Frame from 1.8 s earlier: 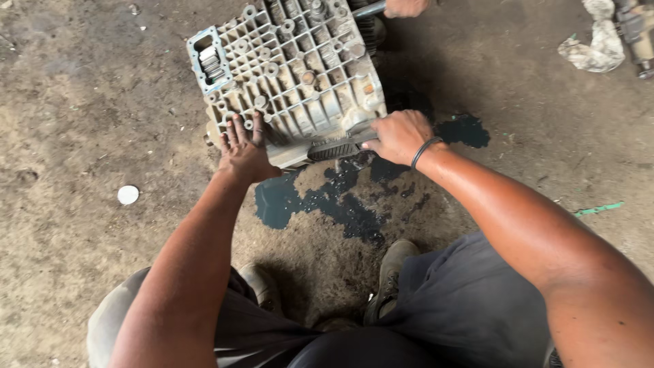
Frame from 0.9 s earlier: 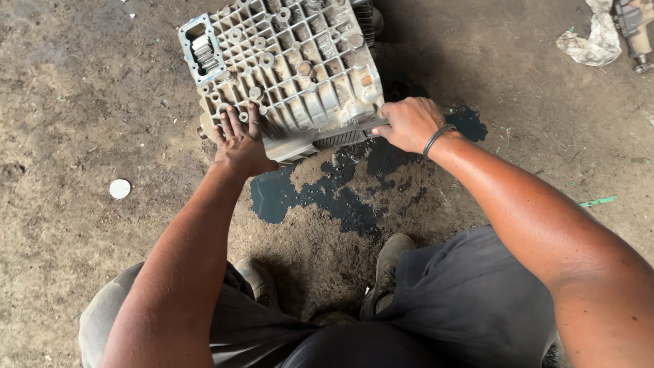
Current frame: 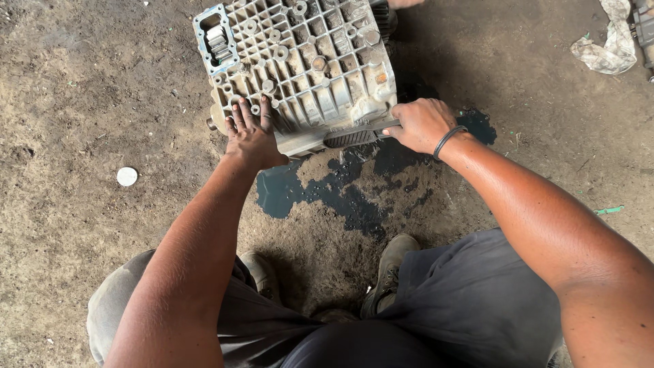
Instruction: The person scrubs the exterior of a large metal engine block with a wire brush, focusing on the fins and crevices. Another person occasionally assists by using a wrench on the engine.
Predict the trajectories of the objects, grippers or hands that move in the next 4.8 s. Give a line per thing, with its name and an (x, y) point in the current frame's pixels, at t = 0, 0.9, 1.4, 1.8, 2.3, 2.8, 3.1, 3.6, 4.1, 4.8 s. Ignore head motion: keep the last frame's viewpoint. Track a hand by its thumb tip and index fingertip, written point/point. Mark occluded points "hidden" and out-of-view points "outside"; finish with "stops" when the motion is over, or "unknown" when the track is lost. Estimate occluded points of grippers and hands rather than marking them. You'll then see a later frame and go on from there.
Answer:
dark gray wire brush: (370, 134) (366, 134) (364, 137) (369, 128) (324, 126) (326, 141) (328, 141) (329, 144) (327, 144) (306, 142)
left hand: (294, 162)/(263, 100) (290, 164)/(262, 99) (291, 163)/(260, 96) (282, 149)/(262, 95) (341, 140)/(344, 145) (303, 152)/(311, 164) (316, 155)/(315, 161) (315, 160)/(320, 163) (304, 157)/(311, 162) (302, 142)/(288, 137)
right hand: (386, 133)/(398, 125) (384, 130)/(397, 129) (377, 134)/(394, 133) (383, 124)/(401, 122) (345, 171)/(344, 159) (373, 145)/(382, 129) (360, 139)/(365, 115) (339, 146)/(355, 141) (335, 135)/(343, 147) (349, 135)/(349, 152)

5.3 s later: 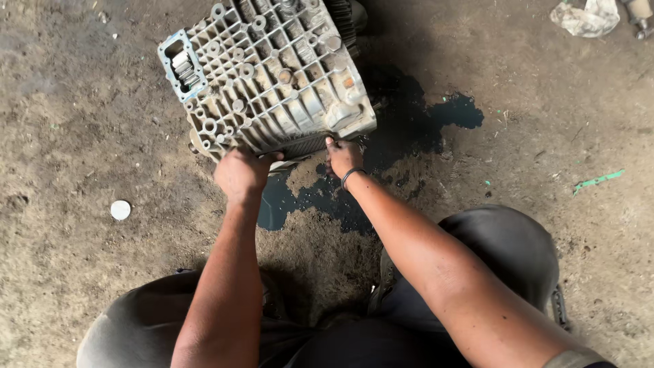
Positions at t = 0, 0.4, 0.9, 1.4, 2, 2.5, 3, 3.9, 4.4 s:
dark gray wire brush: (288, 149) (290, 153) (288, 152) (283, 151) (272, 169) (284, 163) (322, 161) (277, 167) (292, 142)
left hand: (279, 151)/(260, 161) (284, 160)/(258, 163) (280, 155)/(256, 157) (276, 155)/(249, 157) (264, 174)/(244, 184) (278, 169)/(254, 178) (317, 187)/(313, 193) (262, 175)/(256, 177) (276, 169)/(282, 165)
right hand: (327, 138)/(329, 157) (328, 139)/(327, 156) (327, 140)/(325, 158) (320, 139)/(321, 168) (305, 150)/(316, 172) (320, 142)/(319, 165) (310, 167)/(314, 183) (283, 185)/(301, 169) (287, 161)/(300, 167)

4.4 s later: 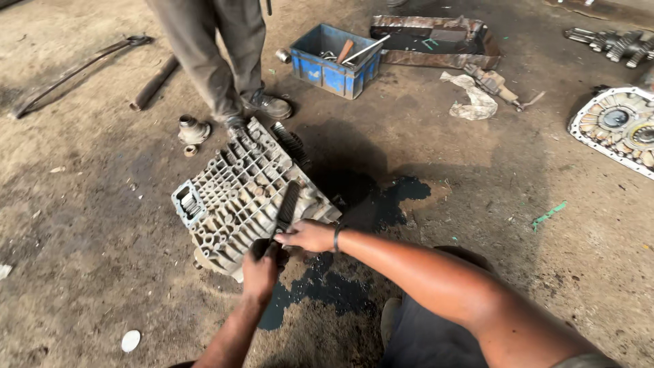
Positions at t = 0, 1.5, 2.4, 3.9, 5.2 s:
dark gray wire brush: (281, 225) (278, 221) (299, 191) (292, 232) (281, 246)
left hand: (272, 247)/(277, 245) (297, 249)/(287, 241) (306, 269)/(293, 261) (267, 227)/(236, 221) (253, 215)/(253, 228)
right hand: (278, 238)/(290, 244) (281, 238)/(282, 239) (314, 201)/(317, 187) (305, 234)/(313, 230) (293, 242)/(298, 239)

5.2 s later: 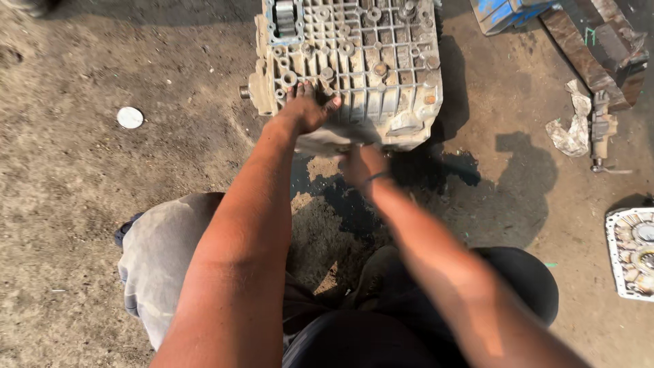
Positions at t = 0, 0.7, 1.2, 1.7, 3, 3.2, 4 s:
dark gray wire brush: (335, 149) (363, 160) (379, 175) (394, 159) (397, 165) (398, 156) (422, 157)
left hand: (339, 100)/(315, 108) (348, 121)/(319, 94) (328, 152)/(296, 121) (342, 138)/(320, 98) (343, 133)/(315, 93) (346, 136)/(314, 95) (348, 133)/(318, 93)
right hand: (351, 155)/(355, 155) (385, 172)/(383, 169) (393, 178)/(404, 171) (411, 166)/(421, 164) (406, 164)/(414, 168) (411, 156)/(421, 156) (434, 155)/(447, 156)

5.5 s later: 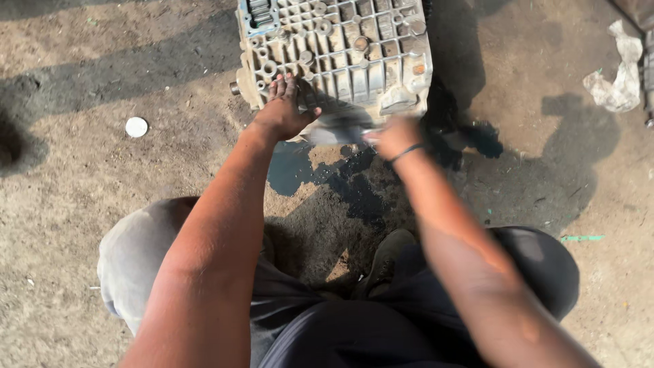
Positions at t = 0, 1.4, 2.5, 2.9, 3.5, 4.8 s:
dark gray wire brush: (353, 135) (337, 134) (313, 148) (326, 136) (319, 140) (298, 85)
left hand: (320, 110)/(286, 74) (313, 106)/(282, 77) (309, 107)/(286, 78) (309, 104)/(291, 78) (309, 103)/(290, 78) (306, 110)/(300, 106)
right hand: (370, 138)/(386, 139) (352, 130)/(362, 132) (336, 141)/(344, 136) (351, 127)/(350, 125) (352, 129)/(353, 126) (319, 145)/(322, 137)

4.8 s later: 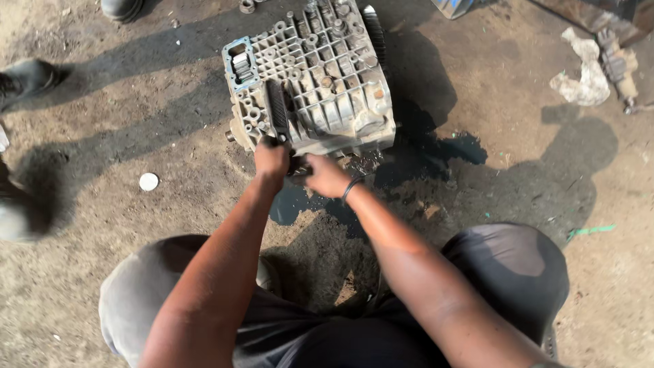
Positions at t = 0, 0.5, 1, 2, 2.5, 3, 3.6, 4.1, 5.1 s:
dark gray wire brush: (279, 123) (299, 155) (307, 152) (308, 159) (307, 158) (312, 159) (297, 166) (303, 170) (300, 170)
left hand: (289, 142)/(284, 140) (294, 157)/(284, 163) (288, 151)/(281, 156) (285, 164)/(282, 166) (284, 161)/(278, 167) (286, 167)/(283, 171) (274, 176)/(272, 178) (284, 176)/(279, 184) (291, 174)/(278, 183)
right hand: (304, 169)/(306, 163) (391, 71)/(400, 80) (391, 69)/(387, 79) (391, 77)/(395, 80) (391, 78)/(394, 82) (392, 78)/(390, 83) (391, 81)/(388, 85) (391, 87)/(395, 88) (393, 92)/(390, 95)

